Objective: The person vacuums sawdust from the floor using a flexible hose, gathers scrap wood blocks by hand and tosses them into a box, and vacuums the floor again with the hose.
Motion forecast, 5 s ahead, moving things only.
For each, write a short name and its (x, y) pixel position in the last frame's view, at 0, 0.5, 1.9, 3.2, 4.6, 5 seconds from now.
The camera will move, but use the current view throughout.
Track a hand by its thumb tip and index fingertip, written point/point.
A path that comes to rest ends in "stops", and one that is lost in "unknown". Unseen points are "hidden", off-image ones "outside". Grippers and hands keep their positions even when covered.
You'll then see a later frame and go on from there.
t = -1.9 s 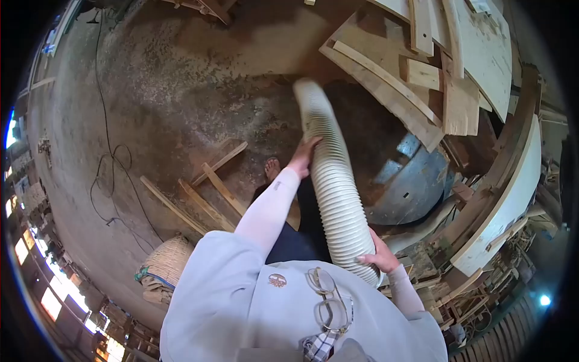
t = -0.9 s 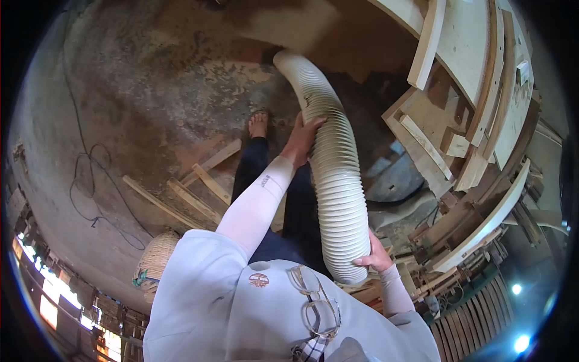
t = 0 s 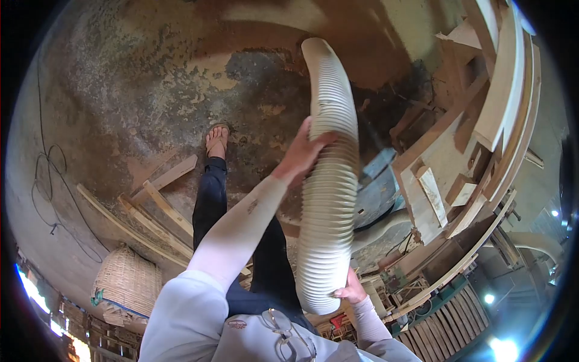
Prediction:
white corrugated flexible vacuum hose: (331, 176) (358, 197) (387, 194) (371, 164) (383, 167) (371, 139)
left hand: (335, 134)/(325, 118) (371, 163)/(342, 147) (349, 267)/(349, 221) (348, 253)/(329, 210) (364, 250)/(356, 208) (369, 167)/(350, 135)
right hand: (335, 293)/(330, 255) (348, 284)/(340, 261) (375, 256)/(363, 244) (366, 222)/(366, 210) (366, 251)/(375, 223) (368, 169)/(371, 152)

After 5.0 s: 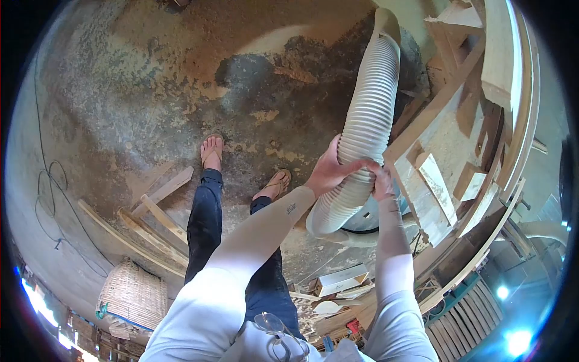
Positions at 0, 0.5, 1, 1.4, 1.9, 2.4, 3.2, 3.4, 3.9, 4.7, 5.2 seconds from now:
white corrugated flexible vacuum hose: (366, 136) (340, 174) (354, 123) (340, 128) (328, 158) (327, 98) (310, 157) (316, 110) (309, 66) (211, 123) (250, 116)
left hand: (366, 165)/(343, 133) (339, 223)/(319, 192) (301, 191)/(290, 175) (299, 168)/(284, 155) (325, 194)/(303, 166) (277, 180)/(259, 167) (309, 174)/(272, 148) (315, 171)/(295, 139) (311, 69)/(289, 60) (240, 197)/(220, 173) (264, 191)/(246, 162)
right hand: (367, 169)/(369, 151) (336, 291)/(346, 251) (351, 170)/(361, 147) (339, 198)/(355, 168) (334, 277)/(344, 231) (334, 124)/(339, 95) (331, 285)/(337, 234) (327, 213)/(336, 166) (316, 88)/(325, 59) (257, 213)/(267, 140) (281, 213)/(299, 146)

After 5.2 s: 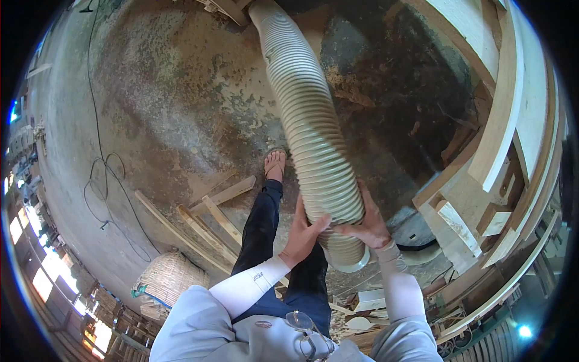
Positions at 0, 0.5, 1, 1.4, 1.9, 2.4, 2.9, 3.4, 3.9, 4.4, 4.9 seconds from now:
white corrugated flexible vacuum hose: (317, 149) (349, 158) (282, 182) (350, 206) (394, 246) (343, 249) (253, 238) (311, 296) (352, 335) (314, 337) (261, 296)
left hand: (324, 213)/(311, 186) (350, 124)/(336, 111) (253, 142)/(263, 134) (348, 186)/(325, 162) (402, 249)/(380, 223) (340, 234)/(324, 206) (214, 185)/(235, 179) (291, 248)/(291, 235) (365, 295)/(363, 293) (304, 294)/(301, 280) (246, 231)/(257, 230)
right hand: (335, 231)/(356, 176) (358, 258)/(375, 205) (313, 268)/(330, 208) (355, 309)/(373, 254) (379, 347)/(396, 305) (349, 346)/(366, 292) (291, 319)/(306, 254) (324, 359)/(343, 310) outside/(361, 345) outside/(338, 346) outside/(288, 332)

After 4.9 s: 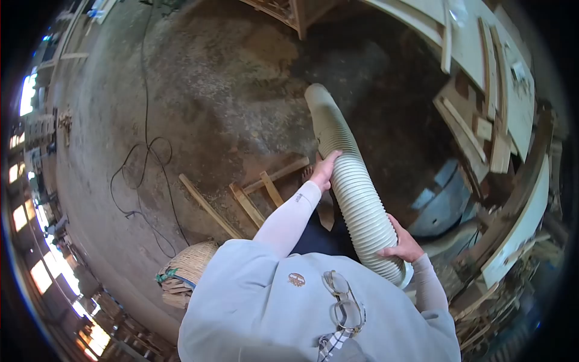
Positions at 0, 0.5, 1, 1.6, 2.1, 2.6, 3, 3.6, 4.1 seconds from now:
white corrugated flexible vacuum hose: (356, 192) (337, 120) (322, 77) (233, 32) (206, 13) (177, 11) (189, 14) (217, 36) (233, 56)
left hand: (338, 151)/(343, 156) (311, 97)/(307, 102) (299, 57)/(305, 63) (226, 21)/(236, 27) (198, 8)/(214, 11) (171, 2)/(184, 6) (184, 4)/(195, 11) (223, 16)/(223, 31) (240, 39)/(244, 50)
right hand: (380, 255)/(382, 215) (387, 166)/(377, 135) (354, 90)/(353, 93) (223, 25)/(248, 36) (203, 3)/(222, 14) (174, 10)/(194, 14) (186, 12)/(201, 15) (207, 42)/(227, 49) (213, 67)/(238, 82)

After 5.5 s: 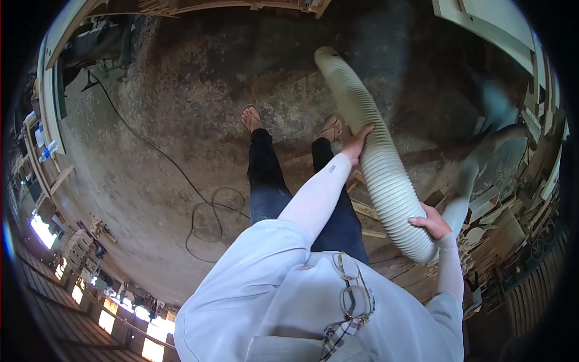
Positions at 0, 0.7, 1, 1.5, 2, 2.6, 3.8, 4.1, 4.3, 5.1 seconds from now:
white corrugated flexible vacuum hose: (387, 176) (292, 202) (311, 209) (413, 223) (378, 234) (360, 243) (474, 268) (491, 261) (499, 259) (522, 251)
left hand: (369, 123)/(354, 124) (233, 158)/(250, 155) (257, 160)/(273, 157) (405, 171)/(404, 175) (357, 192)/(360, 189) (324, 204)/(330, 202) (486, 274)/(473, 246) (499, 275)/(489, 250) (501, 270)/(496, 250) (524, 261)/(521, 248)
right hand: (412, 220)/(408, 203) (301, 219)/(308, 194) (322, 228)/(329, 204) (429, 248)/(425, 234) (402, 260)/(401, 241) (380, 262)/(382, 242) (483, 273)/(467, 267) (494, 273)/(479, 263) (500, 274)/(484, 265) (505, 271)/(499, 264)

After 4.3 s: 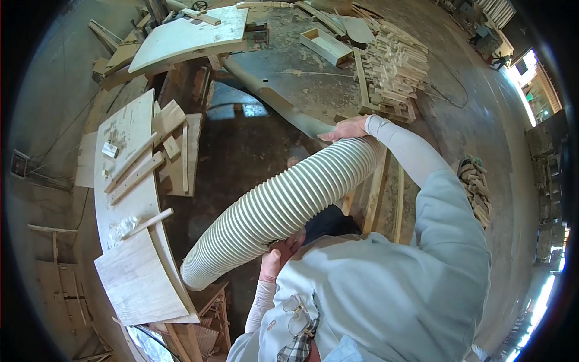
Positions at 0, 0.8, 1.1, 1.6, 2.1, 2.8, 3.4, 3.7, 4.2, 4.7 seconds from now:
white corrugated flexible vacuum hose: (294, 195) (294, 59) (297, 16) outside outside outside outside outside hidden hidden
left hand: (278, 252)/(284, 222) (294, 64)/(294, 64) (279, 17)/(281, 19) outside outside outside outside outside unknown
right hand: (321, 138)/(335, 148) (340, 46)/(340, 61) (348, 16)/(339, 28) (340, 28)/(364, 16) outside outside (349, 15)/(357, 20) outside/(349, 2) outside outside

